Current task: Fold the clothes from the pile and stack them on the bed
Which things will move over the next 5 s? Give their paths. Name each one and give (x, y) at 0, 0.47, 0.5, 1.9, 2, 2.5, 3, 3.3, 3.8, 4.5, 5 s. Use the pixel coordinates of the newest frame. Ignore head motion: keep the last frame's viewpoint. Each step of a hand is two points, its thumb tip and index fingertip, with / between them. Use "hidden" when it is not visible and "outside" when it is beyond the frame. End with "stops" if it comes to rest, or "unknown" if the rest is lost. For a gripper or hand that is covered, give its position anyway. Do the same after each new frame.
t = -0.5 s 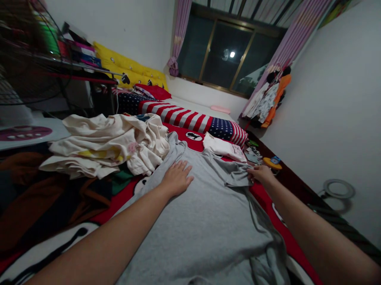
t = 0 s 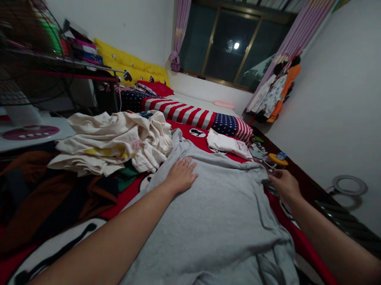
grey T-shirt: (214, 210) (214, 219) (214, 220) (216, 193) (218, 193) (213, 194) (206, 196) (210, 195) (214, 202) (216, 204) (217, 204)
left hand: (198, 174)/(196, 164) (197, 176)/(196, 165) (197, 177)/(196, 165) (207, 183)/(204, 170) (207, 184)/(205, 170) (184, 154)/(185, 160) (193, 174)/(197, 172) (188, 162)/(188, 160) (201, 172)/(203, 170) (191, 170)/(194, 172) (198, 167)/(198, 158)

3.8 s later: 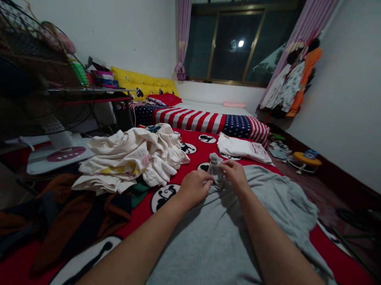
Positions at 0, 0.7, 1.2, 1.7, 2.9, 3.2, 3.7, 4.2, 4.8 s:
grey T-shirt: (229, 218) (232, 219) (233, 221) (233, 222) (213, 204) (213, 202) (218, 205) (221, 203) (223, 200)
left hand: (212, 184)/(214, 181) (202, 182)/(205, 183) (208, 178)/(208, 168) (205, 173)/(204, 171) (205, 159)/(203, 160) (196, 147)/(197, 147) (212, 167)/(209, 155) (214, 171)/(212, 161) (217, 170)/(210, 157)
right hand: (222, 165)/(223, 165) (232, 169)/(232, 167) (224, 158)/(222, 156) (219, 163)/(217, 155) (229, 163)/(229, 161) (235, 159)/(236, 157) (247, 165)/(250, 162) (240, 163)/(241, 159) (242, 158)/(243, 157)

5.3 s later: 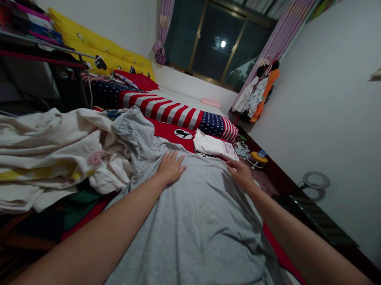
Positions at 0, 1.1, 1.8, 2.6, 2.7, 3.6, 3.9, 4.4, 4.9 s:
grey T-shirt: (193, 207) (194, 216) (190, 245) (193, 261) (192, 265) (192, 279) outside (194, 248) (194, 247)
left hand: (185, 166)/(183, 156) (185, 167)/(183, 157) (99, 258)/(122, 231) outside outside unknown
right hand: (228, 168)/(225, 165) (231, 198)/(228, 186) outside outside outside outside outside (285, 269)/(284, 283) (270, 233)/(269, 235)

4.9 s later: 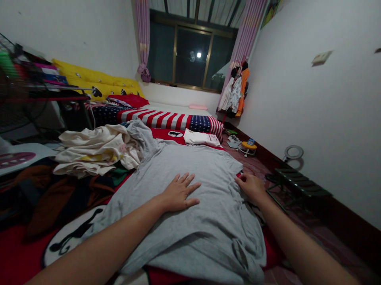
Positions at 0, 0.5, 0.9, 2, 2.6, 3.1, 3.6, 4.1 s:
grey T-shirt: (192, 196) (192, 198) (192, 198) (186, 187) (188, 190) stops
left hand: (200, 203)/(201, 184) (200, 202)/(201, 184) (199, 202)/(200, 184) (200, 203)/(201, 183) (200, 203)/(201, 184) (200, 203)/(201, 183) (195, 190)/(192, 174) (192, 186)/(189, 167)
right hand: (237, 178)/(239, 181) (243, 182)/(246, 186) (249, 205)/(252, 210) (200, 175)/(198, 175) (200, 176)/(198, 177) (200, 175)/(199, 177) (200, 174)/(197, 171) (191, 183)/(189, 172)

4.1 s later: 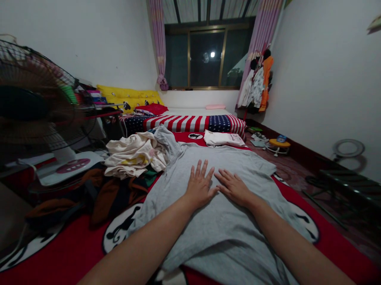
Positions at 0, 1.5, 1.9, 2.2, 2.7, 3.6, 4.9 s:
grey T-shirt: (214, 194) (215, 196) (216, 197) (216, 196) (218, 197) (210, 169) (214, 182)
left hand: (219, 189)/(214, 169) (218, 186)/(210, 164) (219, 188)/(209, 169) (219, 186)/(211, 168) (215, 185)/(209, 171) (167, 130)/(157, 124) (174, 174)/(172, 170)
right hand: (217, 186)/(214, 174) (216, 184)/(217, 172) (224, 175)/(226, 159) (219, 181)/(219, 169) (218, 184)/(218, 173) (207, 171)/(203, 172) (210, 171)/(207, 169)

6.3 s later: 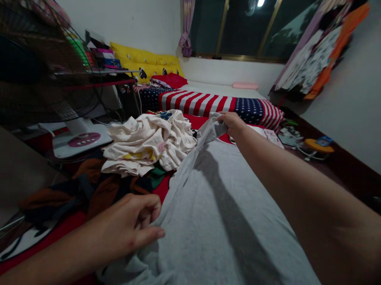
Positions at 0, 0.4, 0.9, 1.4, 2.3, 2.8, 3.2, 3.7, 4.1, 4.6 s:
grey T-shirt: (226, 202) (249, 210) (252, 195) (248, 194) (244, 181) (241, 183) (249, 198) (265, 228) (267, 241) (271, 247)
left hand: (166, 234)/(153, 228) (217, 256)/(207, 244) (238, 215)/(235, 220) (231, 187)/(229, 168) (234, 187)/(230, 170) (235, 187)/(230, 170) (233, 183)/(230, 167) (195, 194)/(200, 193) (191, 231)/(197, 229) (183, 225)/(180, 225)

